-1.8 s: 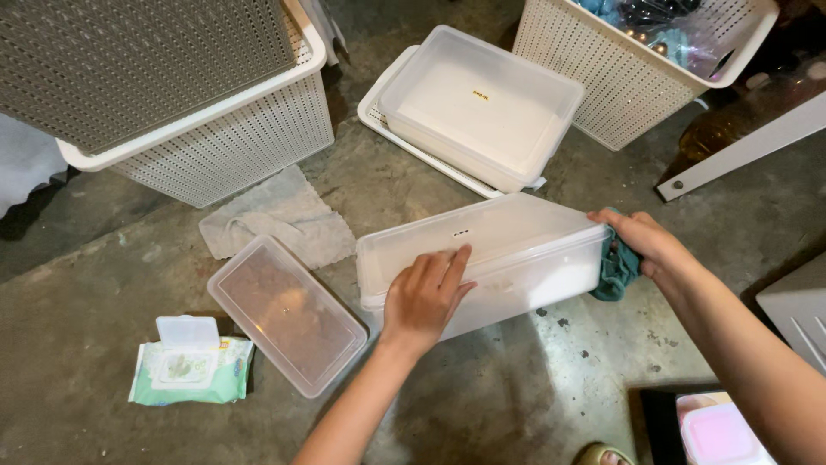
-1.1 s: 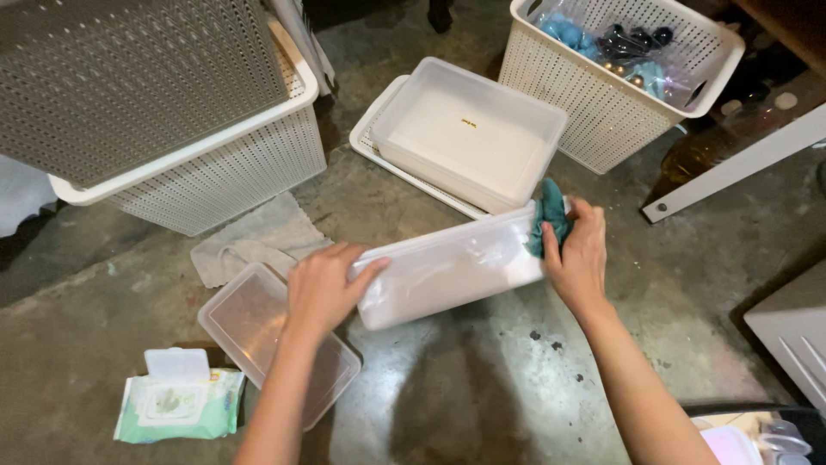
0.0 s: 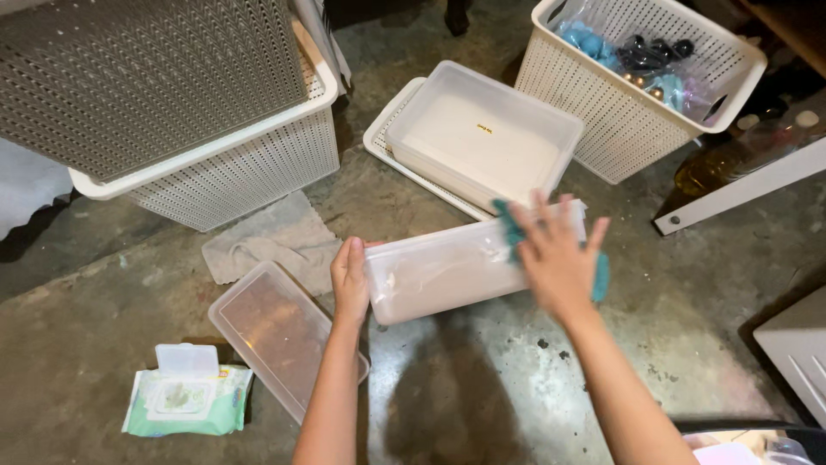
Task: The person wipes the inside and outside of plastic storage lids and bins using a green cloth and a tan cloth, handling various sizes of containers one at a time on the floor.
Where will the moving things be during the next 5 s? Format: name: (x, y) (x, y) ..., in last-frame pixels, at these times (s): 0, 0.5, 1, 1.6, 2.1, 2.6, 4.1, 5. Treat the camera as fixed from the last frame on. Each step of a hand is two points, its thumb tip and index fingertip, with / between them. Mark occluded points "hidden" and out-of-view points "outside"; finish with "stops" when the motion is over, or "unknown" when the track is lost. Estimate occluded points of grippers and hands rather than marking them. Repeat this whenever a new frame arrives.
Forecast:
large translucent lidded bin with white label: (471, 264) (480, 263) (467, 269) (467, 268) (473, 278) (487, 328) (466, 357) (458, 346)
green cloth: (555, 252) (465, 295) (553, 250) (572, 241) (558, 220) (584, 292) (379, 282) (587, 405)
left hand: (356, 243)/(374, 255) (355, 248)/(371, 252) (348, 245)/(363, 258) (340, 248)/(356, 257) (415, 283)/(384, 254) (482, 387)/(470, 361) (368, 305)/(365, 322) (364, 303)/(360, 322)
right hand: (521, 245)/(514, 204) (394, 290)/(399, 251) (513, 251)/(523, 207) (585, 215)/(563, 210) (583, 210)/(555, 222) (611, 272)/(571, 286) (372, 282)/(374, 265) (585, 387)/(576, 376)

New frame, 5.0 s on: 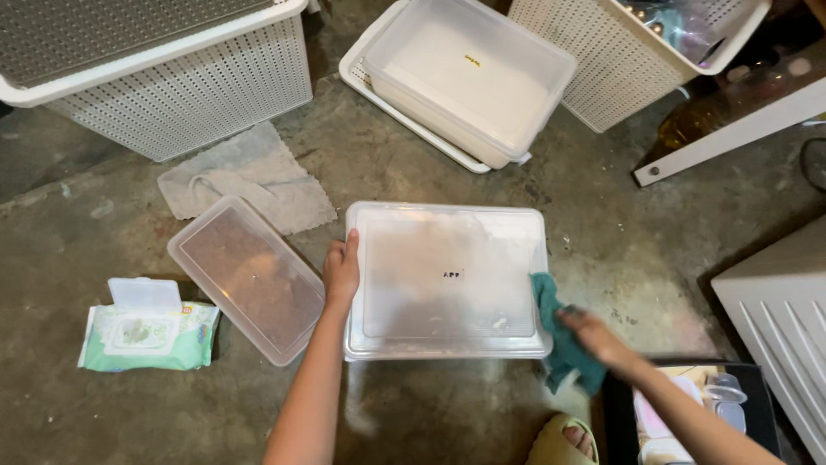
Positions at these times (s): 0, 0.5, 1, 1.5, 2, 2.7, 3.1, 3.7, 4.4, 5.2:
large translucent lidded bin with white label: (447, 280) (441, 287) (447, 282) (464, 290) (454, 295) (454, 290) (467, 250) (455, 263) (448, 285) (470, 300)
green cloth: (565, 338) (432, 278) (285, 267) (384, 221) (373, 225) (374, 211) (384, 302) (342, 254) (458, 244) (501, 187)
left hand: (353, 233)/(347, 253) (426, 288)/(404, 250) (272, 273)/(275, 249) (382, 246)/(385, 219) (352, 235)/(369, 220) (347, 216)/(368, 208) (370, 314)/(377, 296) (273, 252)/(322, 210) (437, 248)/(436, 204) (381, 256)/(361, 255)
right hand: (566, 322)/(557, 313) (479, 247)/(446, 244) (355, 218)/(377, 203) (406, 197)/(421, 206) (387, 194)/(406, 207) (396, 172)/(404, 197) (431, 128)/(428, 156) (379, 163)/(390, 186) (469, 206)/(425, 196) (494, 171)/(494, 173)

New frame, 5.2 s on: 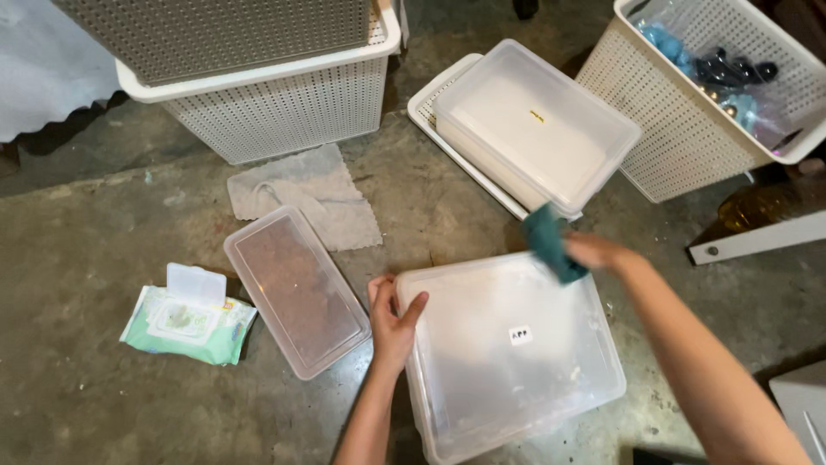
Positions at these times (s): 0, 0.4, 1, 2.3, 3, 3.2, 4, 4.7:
large translucent lidded bin with white label: (511, 351) (532, 379) (507, 372) (485, 330) stops
green cloth: (552, 243) (440, 285) (589, 274) (372, 222) (292, 279) (285, 267) stops
tan cloth: (307, 196) (307, 196) (307, 196) (307, 196) (304, 193) (304, 183) (494, 230) (576, 351)
left hand: (429, 292)/(410, 288) (469, 318)/(450, 300) (429, 309)/(413, 305) (190, 300)/(195, 279) (294, 250)/(288, 225) (326, 238)/(328, 214) (502, 215)/(476, 213) (519, 348)/(493, 341)
right hand: (550, 226)/(547, 228) (429, 273)/(430, 294) (597, 275)/(570, 289) (409, 186)/(388, 196) (348, 200)/(352, 207) (370, 191)/(377, 197) (507, 243)/(518, 237) (674, 259)/(678, 274)

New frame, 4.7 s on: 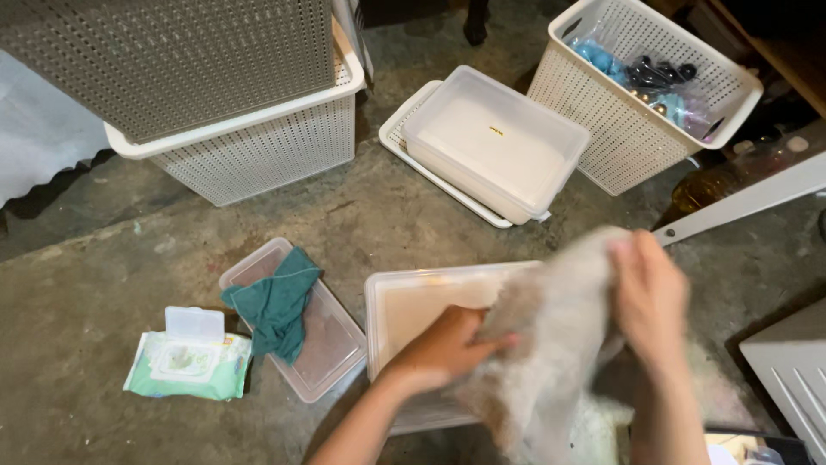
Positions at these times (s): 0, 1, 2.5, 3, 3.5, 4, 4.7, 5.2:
tan cloth: (549, 342) (503, 316) (539, 306) (478, 303) (447, 293) (507, 306) (463, 318) (537, 322)
left hand: (500, 348)/(478, 346) (373, 289)/(375, 283) (381, 290)/(376, 291) (366, 290)/(383, 283) (374, 289)/(377, 280) (382, 283)/(378, 282) (375, 284)/(371, 278) (379, 286)/(379, 285)
right hand: (618, 247)/(625, 259) (513, 272)/(516, 258) (551, 268)/(557, 255) (402, 296)/(414, 269) (370, 269)/(382, 273) (510, 267)/(524, 252) (413, 310)/(426, 294) (525, 312)/(532, 281)

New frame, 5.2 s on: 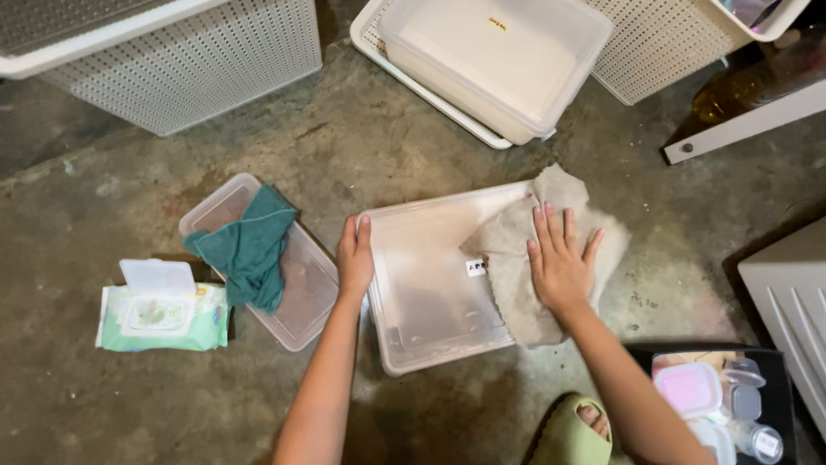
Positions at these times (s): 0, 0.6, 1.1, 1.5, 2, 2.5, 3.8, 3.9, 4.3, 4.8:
large translucent lidded bin with white label: (471, 274) (475, 270) (483, 264) (481, 270) (491, 263) (514, 242) (502, 245) stops
tan cloth: (542, 258) (428, 306) (558, 262) (556, 262) (598, 264) (476, 342) (438, 296) (433, 285) (419, 266) (350, 277)
left hand: (365, 220)/(365, 218) (372, 224)/(365, 219) (382, 222)/(376, 220) (379, 226)/(360, 211) (420, 293)/(417, 297) (443, 277)/(433, 283) (438, 290)/(443, 245) (425, 278)/(427, 240) (378, 263)/(385, 257) (314, 274)/(342, 261)
right hand: (529, 246)/(538, 212) (400, 345)/(390, 303) (573, 254)/(590, 224) (585, 243)/(589, 265) (613, 275)/(609, 270) (473, 346)/(467, 334) (475, 261)/(440, 253) (475, 266)/(439, 263) (463, 268)/(433, 257) (395, 236)/(387, 198)

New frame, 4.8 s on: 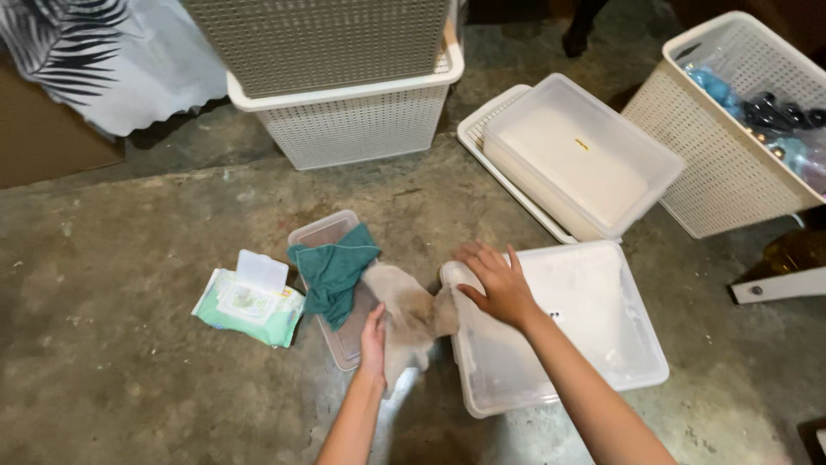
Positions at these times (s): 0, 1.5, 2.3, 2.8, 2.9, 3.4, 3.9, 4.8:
large translucent lidded bin with white label: (552, 323) (556, 344) (548, 323) (532, 342) (532, 342) (526, 347) (524, 350) (534, 349)
tan cloth: (408, 320) (468, 344) (451, 310) (455, 224) (479, 263) (547, 273) (502, 264) hidden
left hand: (379, 309)/(403, 306) (461, 304)/(481, 300) (463, 332)/(463, 306) (453, 239)/(459, 222) (454, 251)/(455, 230) (460, 291)/(433, 294) (456, 292)/(427, 297) (462, 291)/(436, 297)
right hand: (460, 289)/(461, 256) (526, 226)/(524, 249) (498, 219)/(494, 229) (469, 264)/(470, 244) (502, 259)/(502, 249) (513, 257)/(527, 265) (524, 236)/(501, 257) (592, 421)/(547, 395)

